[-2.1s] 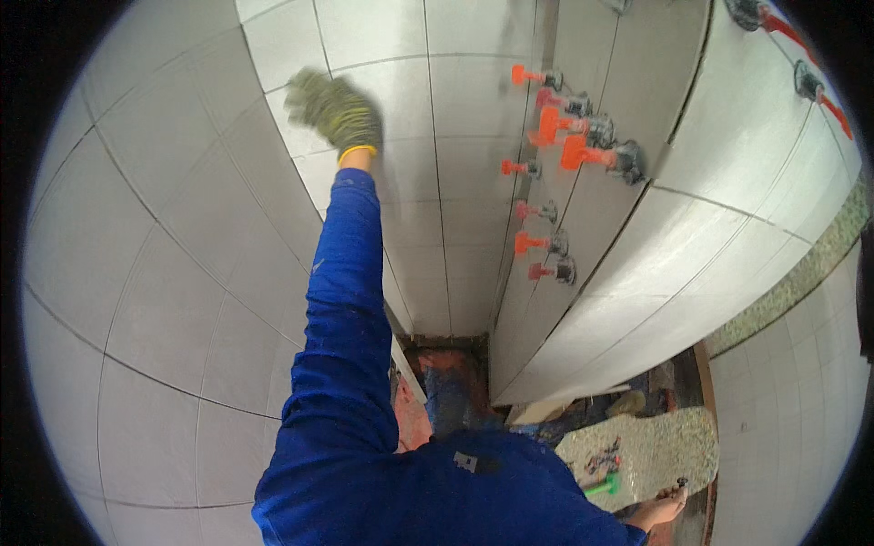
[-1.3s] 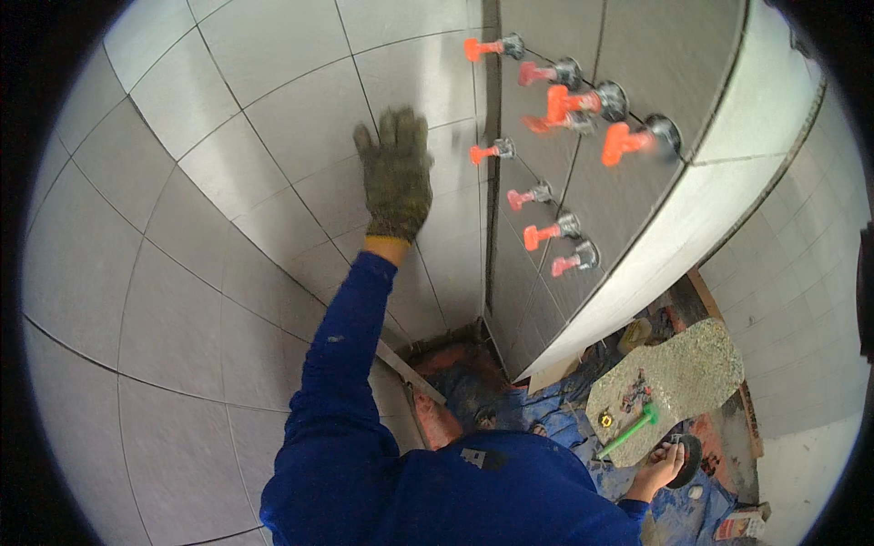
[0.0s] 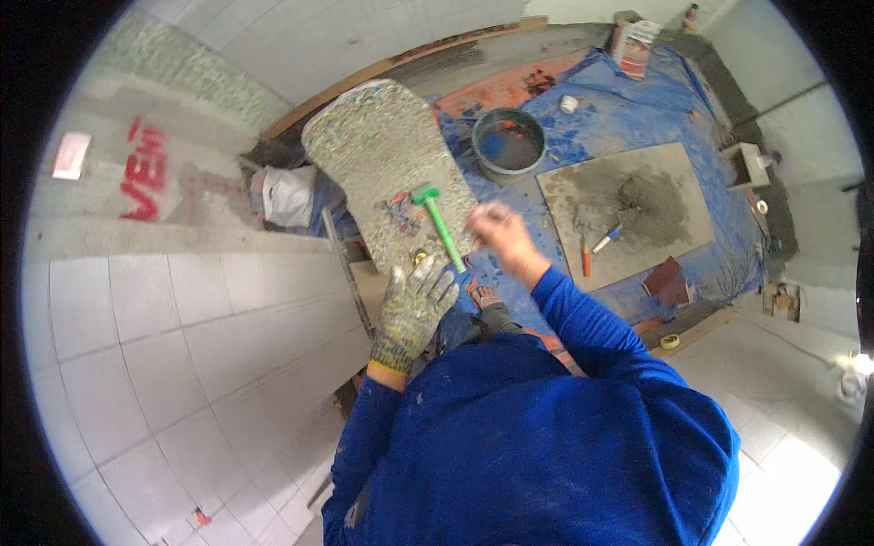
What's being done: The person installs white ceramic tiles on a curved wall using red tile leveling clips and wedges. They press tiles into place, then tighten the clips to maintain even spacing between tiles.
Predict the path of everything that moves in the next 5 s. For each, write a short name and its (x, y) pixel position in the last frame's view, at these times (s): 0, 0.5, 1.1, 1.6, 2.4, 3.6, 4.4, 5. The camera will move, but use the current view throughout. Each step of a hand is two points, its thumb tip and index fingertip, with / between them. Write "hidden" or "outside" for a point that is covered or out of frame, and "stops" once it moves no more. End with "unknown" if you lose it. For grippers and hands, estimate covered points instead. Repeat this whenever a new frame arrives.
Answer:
left hand: (392, 275)/(430, 262) (398, 420)/(388, 411) outside (155, 532)/outside (161, 521)/outside (232, 511)/(218, 528) (423, 489)/(414, 486) (310, 530)/(299, 535)
right hand: (473, 219)/(472, 219) (549, 154)/(550, 152) (488, 203)/(483, 190) (477, 256)/(477, 256) (471, 256)/(473, 254) (452, 293)/(457, 289) (440, 249)/(444, 246) (429, 350)/(423, 350)

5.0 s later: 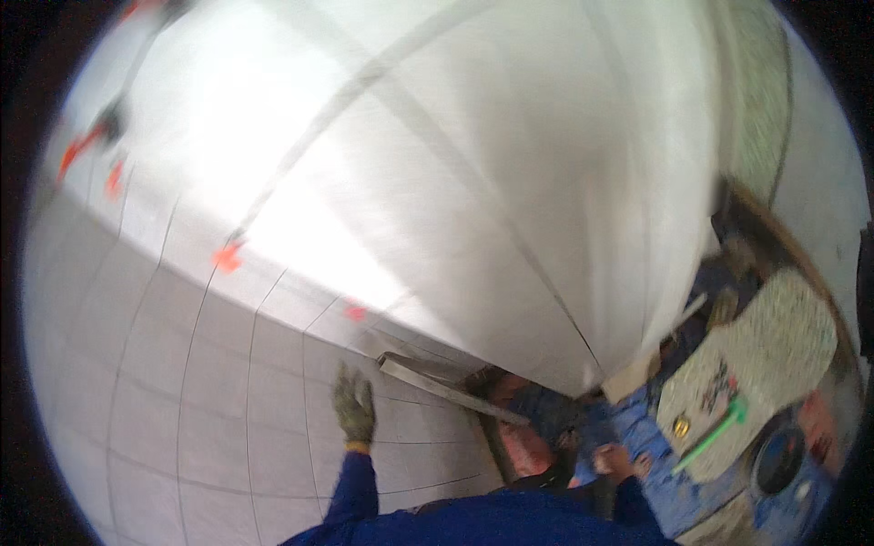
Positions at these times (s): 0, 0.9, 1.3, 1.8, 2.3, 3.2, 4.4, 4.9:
left hand: (368, 385)/(356, 370) (302, 261)/(278, 255) stops
right hand: (595, 462)/(594, 454) (314, 211)/(315, 221) (322, 205)/(322, 219) (303, 200)/(305, 215) (308, 203)/(309, 218) (311, 197)/(312, 212) (309, 197)/(315, 211) (302, 191)/(307, 204)

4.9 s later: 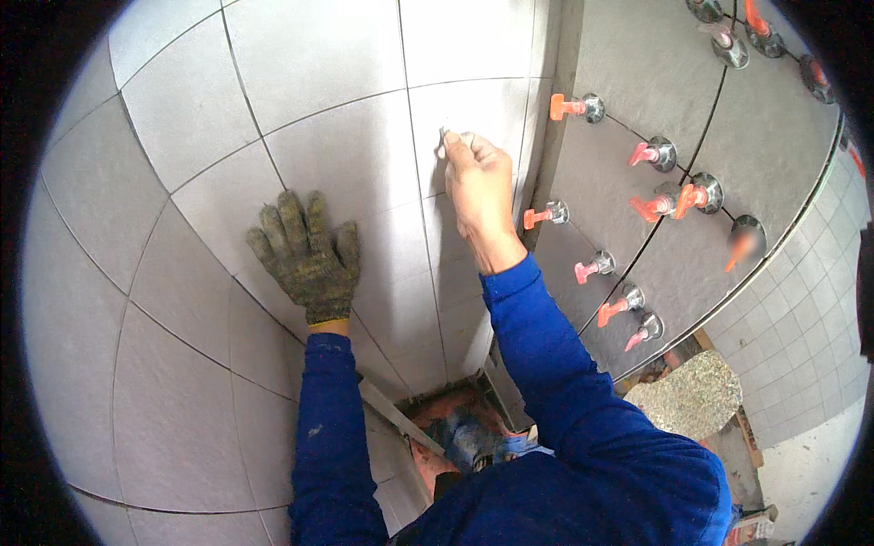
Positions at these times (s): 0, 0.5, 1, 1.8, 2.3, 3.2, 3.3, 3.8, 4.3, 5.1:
small metal scraper blade: (444, 134) (446, 117) (444, 107) (447, 96) (450, 193) (546, 429) (547, 428) (548, 424) (536, 430) (513, 409)
left hand: (347, 220)/(317, 194) (348, 222)/(315, 196) (346, 221)/(315, 195) (349, 221)/(317, 194) (347, 219)/(315, 192) (444, 107)/(429, 76) (447, 116)/(437, 81) (465, 107)/(448, 50) (472, 123)/(455, 68) (465, 201)/(463, 149)
right hand: (447, 131)/(441, 152) (453, 116)/(444, 139) (449, 108)/(440, 132) (453, 98)/(443, 122) (452, 192)/(447, 216) (549, 433)/(552, 439) (548, 432)/(552, 438) (548, 426)/(552, 429) (536, 430)/(541, 434) (521, 419)/(524, 421)

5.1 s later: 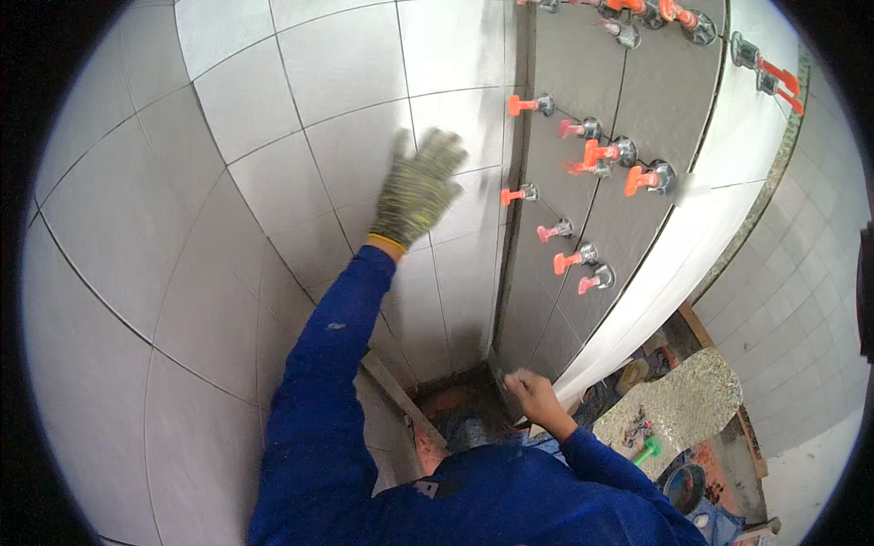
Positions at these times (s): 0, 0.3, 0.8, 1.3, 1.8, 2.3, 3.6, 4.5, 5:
small metal scraper blade: (503, 375) (456, 198) (449, 86) (445, 93) (461, 105) (431, 294) (611, 471) (613, 487) (613, 494)
left hand: (457, 183)/(456, 142) (385, 141)/(363, 110) (386, 144)/(362, 113) (386, 142)/(364, 112) (387, 143)/(365, 111) (387, 142)/(365, 109) (523, 258)/(512, 233) (495, 202)/(504, 206) (478, 212)/(475, 205)
right hand: (510, 384)/(513, 389) (460, 203)/(458, 219) (454, 89)/(455, 100) (448, 96)/(451, 110) (453, 112)/(455, 127) (437, 309)/(437, 309) (613, 476)/(613, 479) (603, 487)/(606, 491) (602, 504)/(605, 501)

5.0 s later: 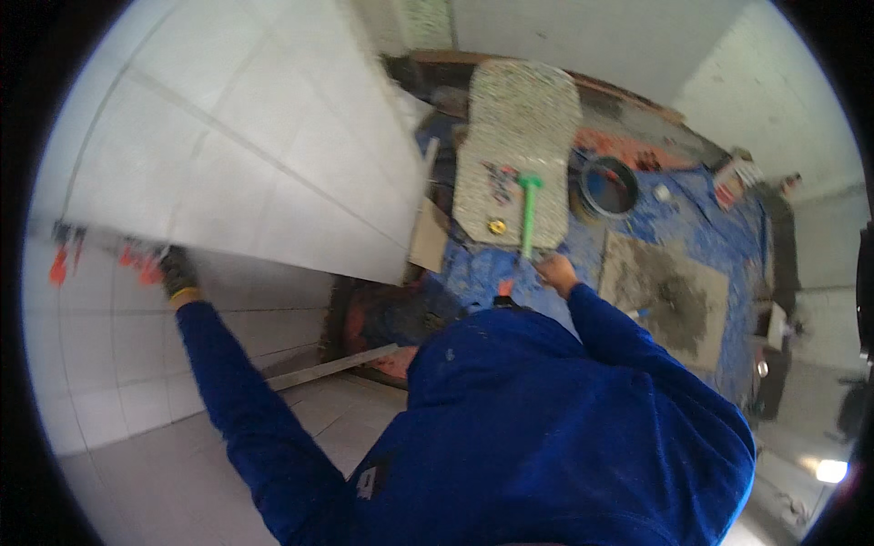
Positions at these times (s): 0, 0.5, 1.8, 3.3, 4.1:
small metal scraper blade: (538, 259) (539, 219) hidden hidden hidden
left hand: (178, 241)/(175, 238) (175, 246)/(169, 236) (157, 220)/(152, 205) (193, 281)/(162, 267) (182, 269)/(162, 261)
right hand: (538, 276)/(538, 271) (531, 219)/(540, 223) (448, 249)/(453, 245) (213, 248)/(174, 242) (199, 255)/(168, 246)

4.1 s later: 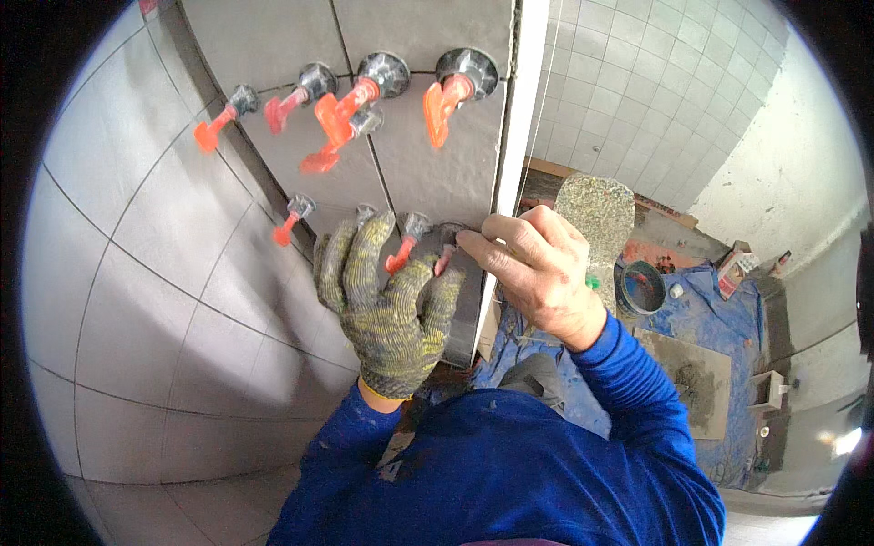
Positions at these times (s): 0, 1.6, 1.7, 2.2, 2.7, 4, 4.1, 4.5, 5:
left hand: (445, 272)/(424, 250) (449, 272)/(433, 254) (447, 276)/(432, 261) (435, 250)/(422, 231) (281, 241)/(261, 218) (290, 241)/(274, 222) (290, 240)/(275, 221) (274, 243)/(286, 214) (267, 247)/(277, 222)
right hand: (492, 265)/(461, 235) (488, 283)/(490, 263) (471, 287)/(473, 283) (464, 255)/(443, 275) (472, 261)/(445, 272) (265, 247)/(256, 242) (265, 247)/(256, 243) (271, 245)/(265, 253) (279, 226)/(259, 255)

